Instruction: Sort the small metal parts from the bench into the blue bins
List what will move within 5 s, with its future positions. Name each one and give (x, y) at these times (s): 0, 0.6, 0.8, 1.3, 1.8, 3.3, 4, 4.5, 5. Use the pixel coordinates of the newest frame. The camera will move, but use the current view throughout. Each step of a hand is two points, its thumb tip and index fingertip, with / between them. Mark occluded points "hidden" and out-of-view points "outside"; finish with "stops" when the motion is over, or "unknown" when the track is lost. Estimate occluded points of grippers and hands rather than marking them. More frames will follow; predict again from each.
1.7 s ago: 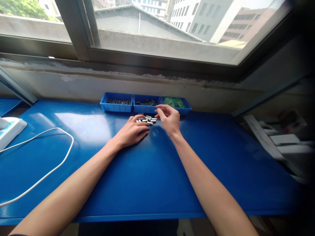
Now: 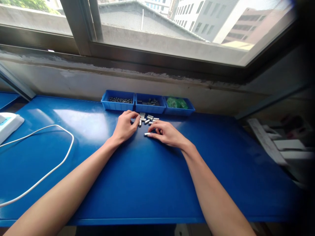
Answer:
small metal cylinder: (147, 134) (151, 114) (155, 103) hidden hidden hidden hidden hidden hidden
small metal cylinder: hidden hidden hidden hidden hidden (141, 118) (144, 121) (159, 104) hidden
left hand: (139, 117)/(140, 121) (144, 125)/(141, 124) (144, 126)/(141, 124) (145, 127)/(145, 125) (146, 125)/(144, 117) (141, 120)/(141, 113) (146, 125)/(143, 108) (147, 128)/(151, 122) (150, 132)/(152, 126)
right hand: (147, 136)/(147, 135) (153, 114)/(153, 113) (157, 99)/(158, 100) (155, 114)/(154, 113) (155, 115)/(152, 114) (156, 113)/(154, 112) (147, 122)/(146, 121) (162, 105)/(162, 103) (160, 115)/(158, 113)

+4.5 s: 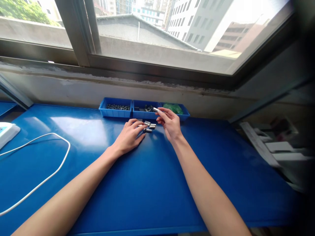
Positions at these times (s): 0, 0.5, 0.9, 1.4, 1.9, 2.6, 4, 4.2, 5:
small metal cylinder: (149, 130) (149, 130) (143, 127) (145, 127) hidden hidden hidden hidden hidden
left hand: (145, 133)/(149, 127) (148, 137)/(149, 130) (144, 129)/(145, 126) (143, 128)/(144, 125) (145, 133)/(145, 132) (144, 127)/(141, 123) (141, 127)/(143, 126) stops
right hand: (158, 111)/(158, 108) (157, 120)/(155, 118) (153, 121)/(152, 119) (146, 125)/(144, 124) (153, 114)/(154, 106) (147, 124)/(145, 122) (153, 125)/(150, 122) (151, 127)/(148, 125) (148, 124)/(146, 119)

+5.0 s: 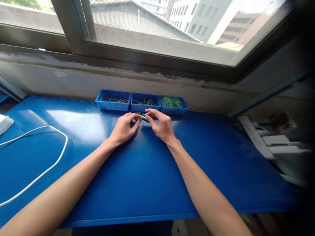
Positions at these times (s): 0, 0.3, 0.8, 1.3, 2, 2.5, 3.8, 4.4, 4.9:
small metal cylinder: hidden hidden hidden hidden hidden hidden (135, 120) (136, 118) (138, 114)
left hand: (139, 121)/(142, 119) (140, 122)/(144, 119) (140, 121)/(143, 119) (140, 123)/(144, 118) (138, 122)/(142, 117) (138, 121)/(143, 118) (138, 122)/(138, 121) (138, 120)/(137, 117) (139, 117)/(137, 114)
right hand: (146, 117)/(144, 113) (144, 120)/(144, 115) (145, 111)/(146, 108) (153, 109)/(150, 105) (147, 118)/(144, 118) (149, 117)/(149, 112) (150, 114)/(147, 113) (149, 115)/(147, 114) (148, 115)/(146, 111)

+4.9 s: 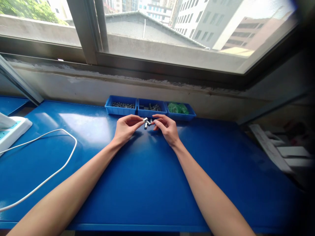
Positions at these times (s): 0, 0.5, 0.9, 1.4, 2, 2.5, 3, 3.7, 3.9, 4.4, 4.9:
small metal cylinder: hidden hidden hidden (146, 124) (146, 124) (155, 109) hidden hidden hidden hidden hidden
small metal cylinder: hidden hidden hidden hidden hidden hidden (152, 120) (153, 122) (153, 120) (153, 114) hidden
left hand: (146, 122)/(143, 119) (149, 127)/(145, 118) (147, 129)/(150, 127) (147, 126)/(148, 122) (149, 128)/(144, 119) (143, 125)/(147, 115) (147, 128)/(150, 121) (147, 126)/(147, 123) (147, 126)/(149, 125) (145, 125)/(147, 123) (142, 126)/(145, 121)
right hand: (155, 120)/(153, 116) (150, 122)/(149, 121) (160, 111)/(159, 107) (157, 118)/(155, 116) (149, 123)/(147, 122) (157, 113)/(157, 108) (154, 120)/(152, 116) (152, 123)/(152, 119) (154, 120)/(155, 115) (155, 111)/(156, 111) (155, 115)/(154, 114)

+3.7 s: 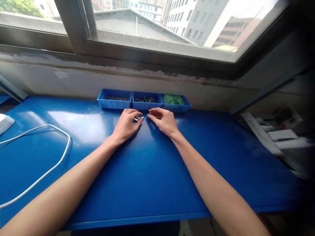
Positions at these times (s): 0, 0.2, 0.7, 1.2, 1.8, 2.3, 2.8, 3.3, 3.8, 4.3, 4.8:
small metal cylinder: (149, 115) (148, 112) (149, 106) hidden hidden hidden hidden hidden hidden hidden hidden
small metal cylinder: hidden hidden hidden (137, 116) (138, 113) (140, 115) (150, 101) hidden hidden hidden hidden
left hand: (142, 119)/(143, 116) (143, 119)/(145, 118) (141, 119)/(143, 117) (138, 120)/(141, 114) (139, 111)/(136, 103) (142, 113)/(140, 103) (138, 115)/(142, 113) (140, 120)/(144, 118) (141, 120)/(142, 119) (141, 113)/(139, 114) (142, 112)/(139, 114)
right hand: (148, 116)/(148, 112) (150, 112)/(150, 108) (150, 103)/(152, 103) (151, 107)/(149, 106) (146, 115)/(145, 111) (142, 117)/(141, 115) (151, 102)/(152, 103) (154, 107)/(154, 106) (153, 109)/(152, 109) (150, 111)/(149, 110) (141, 115)/(139, 112)

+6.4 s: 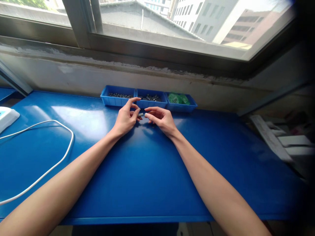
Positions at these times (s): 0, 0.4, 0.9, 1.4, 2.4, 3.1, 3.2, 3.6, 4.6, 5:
small metal cylinder: (141, 115) (142, 117) (150, 109) hidden hidden hidden hidden hidden hidden hidden
left hand: (141, 110)/(140, 100) (142, 115)/(146, 102) (137, 109)/(137, 100) (143, 114)/(142, 112) (137, 120)/(132, 120) (138, 121)/(132, 121) (138, 121)/(132, 121) (138, 120)/(132, 121) (143, 117)/(148, 108) (143, 116)/(148, 111)
right hand: (146, 116)/(145, 111) (144, 117)/(143, 114) (150, 109)/(151, 107) (156, 107)/(154, 110) (148, 119)/(154, 125) (147, 119)/(154, 126) (147, 120)/(154, 126) (149, 116)/(153, 122) (160, 113)/(157, 110) (158, 115)/(159, 111)

